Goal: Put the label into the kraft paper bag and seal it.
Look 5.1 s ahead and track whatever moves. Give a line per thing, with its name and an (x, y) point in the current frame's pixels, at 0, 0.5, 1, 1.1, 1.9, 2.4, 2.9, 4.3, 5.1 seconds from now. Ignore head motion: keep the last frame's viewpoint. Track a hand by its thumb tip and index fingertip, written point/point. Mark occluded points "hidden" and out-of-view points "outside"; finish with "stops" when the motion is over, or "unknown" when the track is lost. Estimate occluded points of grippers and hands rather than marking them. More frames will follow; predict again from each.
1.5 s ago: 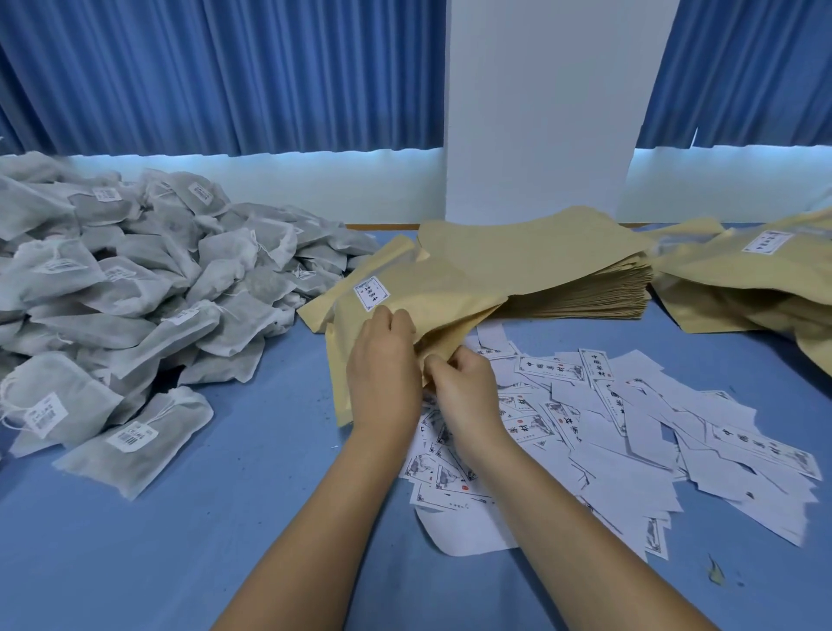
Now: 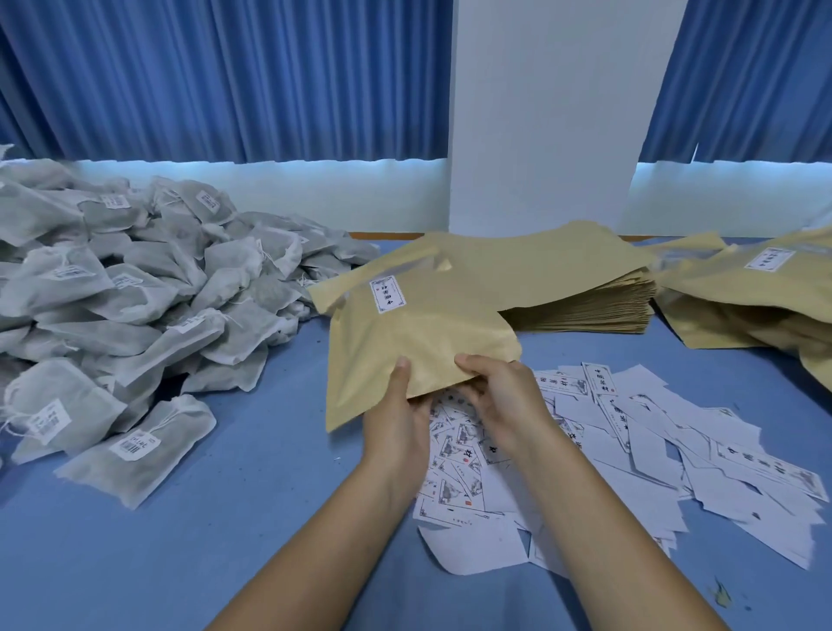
kraft paper bag with white sticker: (413, 325) (473, 247) (473, 301) (469, 299) (464, 300) (465, 299) (466, 302) (475, 302) (504, 278)
left hand: (407, 356)/(415, 350) (458, 316)/(450, 308) (461, 339)/(456, 337) (459, 340)/(456, 338) (488, 358)/(480, 363) (460, 351)/(458, 354) (434, 347)/(432, 346) (470, 355)/(468, 362) (455, 291)/(466, 283)
right hand: (457, 361)/(454, 348) (513, 330)/(517, 329) (508, 349)/(519, 347) (497, 347)/(509, 345) (486, 356)/(489, 357) (482, 355)/(490, 355) (480, 359)/(490, 363) (473, 363)/(479, 357) (587, 334)/(570, 339)

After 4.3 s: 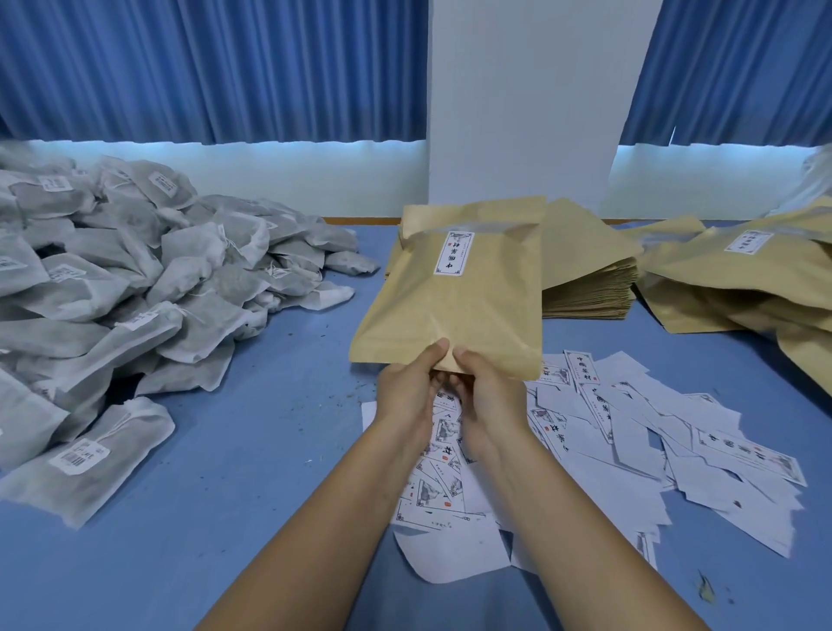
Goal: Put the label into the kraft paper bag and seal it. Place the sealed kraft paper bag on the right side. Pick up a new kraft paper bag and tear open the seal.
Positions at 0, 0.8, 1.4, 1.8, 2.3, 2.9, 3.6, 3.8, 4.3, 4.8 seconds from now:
kraft paper bag with white sticker: (455, 289) (484, 264) outside outside outside outside outside hidden hidden hidden
plain kraft paper bag: (582, 241) (582, 241) (582, 241) (582, 241) (478, 261) (481, 302) (419, 304) (446, 306) (452, 307) (433, 295)
left hand: (449, 346)/(447, 354) (431, 280)/(443, 271) outside (826, 324)/outside (481, 297)/(483, 293) (404, 316)/(427, 288) (416, 340)/(365, 283) (420, 339)/(390, 300) (415, 335)/(376, 284) (474, 349)/(481, 337)
right hand: (452, 355)/(458, 348) (570, 323)/(553, 328) outside outside (572, 327)/(567, 325) (563, 316)/(552, 303) (509, 337)/(514, 335) (512, 336)/(512, 351) (502, 332)/(494, 331) (477, 343)/(470, 338)

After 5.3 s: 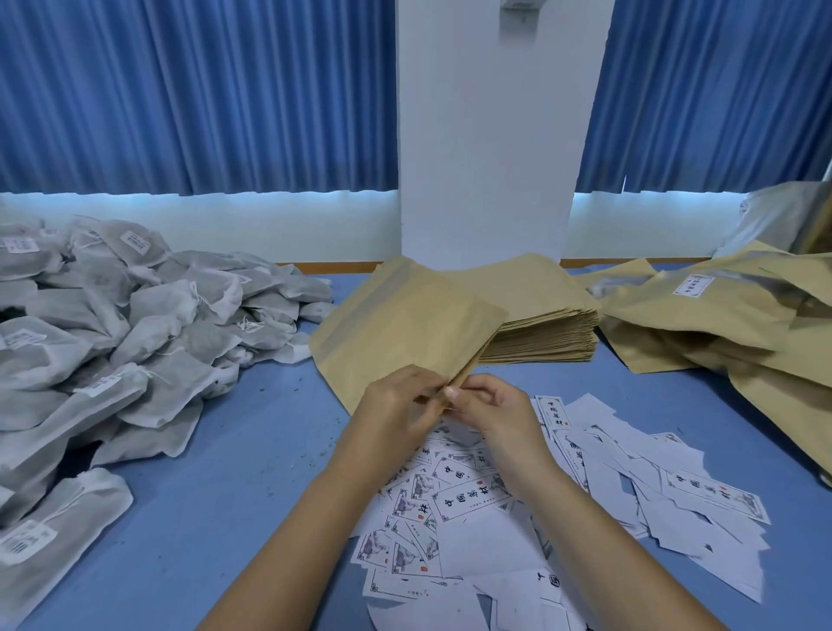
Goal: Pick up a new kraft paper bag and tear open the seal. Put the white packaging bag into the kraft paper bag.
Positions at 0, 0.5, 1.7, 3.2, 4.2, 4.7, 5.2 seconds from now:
plain kraft paper bag: (406, 332) (415, 341) (422, 340) (427, 330) (427, 327) (384, 340) (341, 353)
white mesh sachet bunch: (169, 390) (169, 390) (169, 390) (273, 390) (441, 371) hidden hidden
left hand: (441, 395)/(449, 376) (441, 393)/(449, 395) (393, 359)/(427, 337) (280, 407)/(285, 384) (415, 373)/(440, 350) unknown
right hand: (444, 390)/(446, 387) (447, 390)/(444, 373) (487, 408)/(469, 394) (451, 368)/(426, 380) (421, 389)/(414, 377) unknown

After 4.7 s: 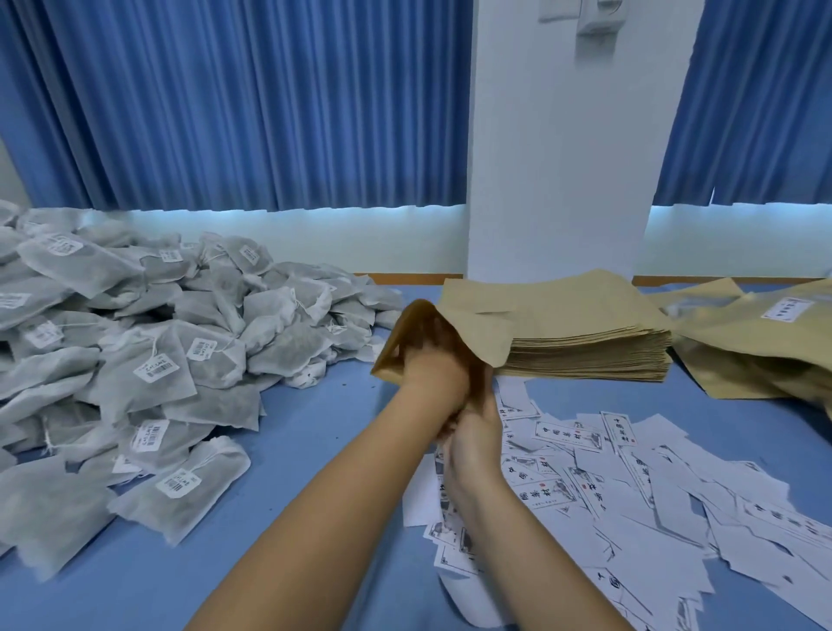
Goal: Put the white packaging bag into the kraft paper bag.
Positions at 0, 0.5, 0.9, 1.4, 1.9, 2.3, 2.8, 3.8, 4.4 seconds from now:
plain kraft paper bag: (464, 343) (430, 351) (431, 355) (442, 354) (441, 356) (443, 354) (446, 354) (426, 355) (431, 358)
white mesh sachet with barcode tag: (185, 488) (185, 488) (185, 488) (279, 455) (315, 452) (315, 452) (306, 470) hidden hidden
white mesh sachet with barcode tag: (211, 356) (211, 356) (211, 356) (211, 356) (256, 397) (292, 404) (322, 440) (455, 389) (420, 380)

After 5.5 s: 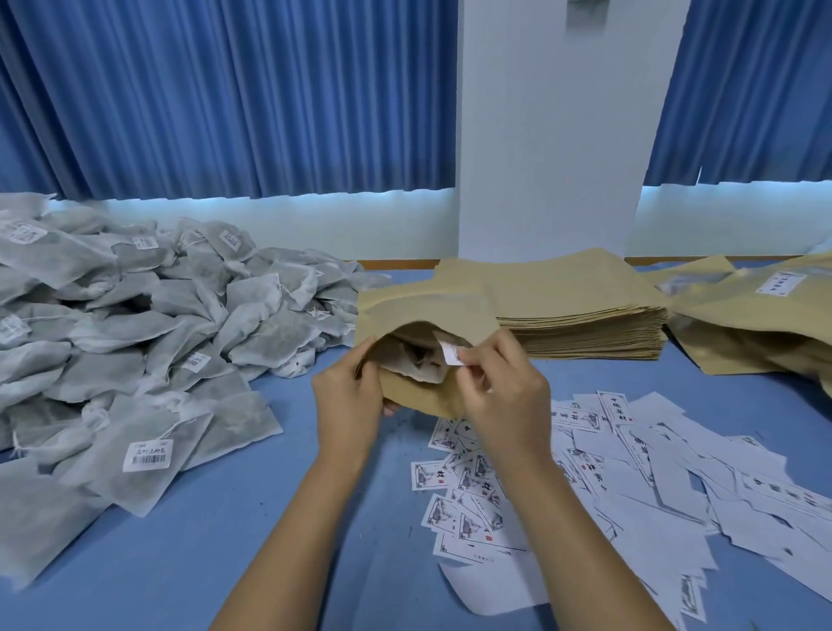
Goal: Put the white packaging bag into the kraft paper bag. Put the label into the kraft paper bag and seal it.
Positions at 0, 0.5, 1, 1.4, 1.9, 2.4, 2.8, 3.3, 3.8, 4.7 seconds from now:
plain kraft paper bag: (424, 341) (429, 337) (422, 334) (418, 346) (428, 362) (414, 306) (422, 343) (421, 344) (402, 360) (417, 357)
white printed paper label: (450, 351) (434, 333) (447, 348) hidden hidden hidden hidden hidden hidden hidden
left hand: (361, 364)/(386, 344) (364, 378)/(390, 322) (387, 381)/(421, 336) (425, 363)/(438, 340) (516, 418)/(494, 456) (399, 364)/(396, 349) (399, 381)/(403, 374) (401, 383)/(404, 376) (424, 398)/(418, 386) (423, 393)/(414, 389)
right hand: (478, 352)/(465, 357) (473, 359)/(454, 356) (465, 376)/(459, 399) (456, 398)/(447, 395) (491, 375)/(490, 372) (481, 366)/(479, 366) (476, 375)/(478, 376) (491, 382)/(494, 387) (451, 398)/(456, 396) (444, 397)/(460, 391)

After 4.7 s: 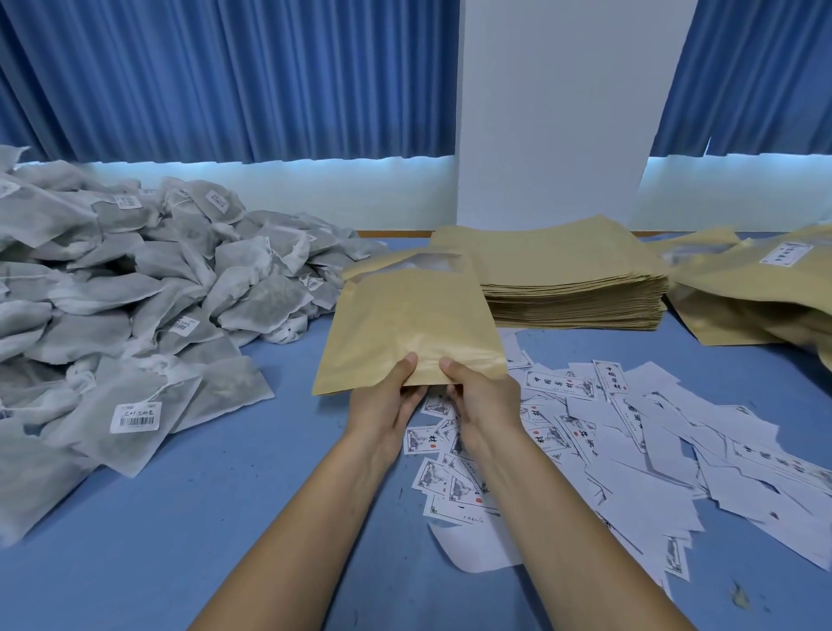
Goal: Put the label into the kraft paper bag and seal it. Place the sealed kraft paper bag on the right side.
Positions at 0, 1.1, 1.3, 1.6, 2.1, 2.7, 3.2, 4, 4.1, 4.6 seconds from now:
plain kraft paper bag: (411, 323) (452, 324) (468, 322) (472, 321) (470, 318) (463, 317) (446, 312) (412, 312) (410, 313) (591, 240)
left hand: (417, 359)/(408, 355) (412, 358)/(413, 360) (409, 357)/(414, 367) (419, 358)/(422, 372) (416, 354)/(421, 379) (399, 346)/(404, 373) (377, 340)/(385, 363) (398, 348)/(389, 342) (398, 347)/(386, 340) (566, 285)/(560, 266)
right hand: (438, 363)/(455, 357) (423, 365)/(441, 361) (433, 366)/(447, 369) (420, 368)/(433, 364) (432, 370)/(437, 365) (452, 361)/(460, 360) (478, 351)/(489, 350) (484, 352)/(489, 357) (476, 349)/(476, 351) (670, 318)/(667, 290)

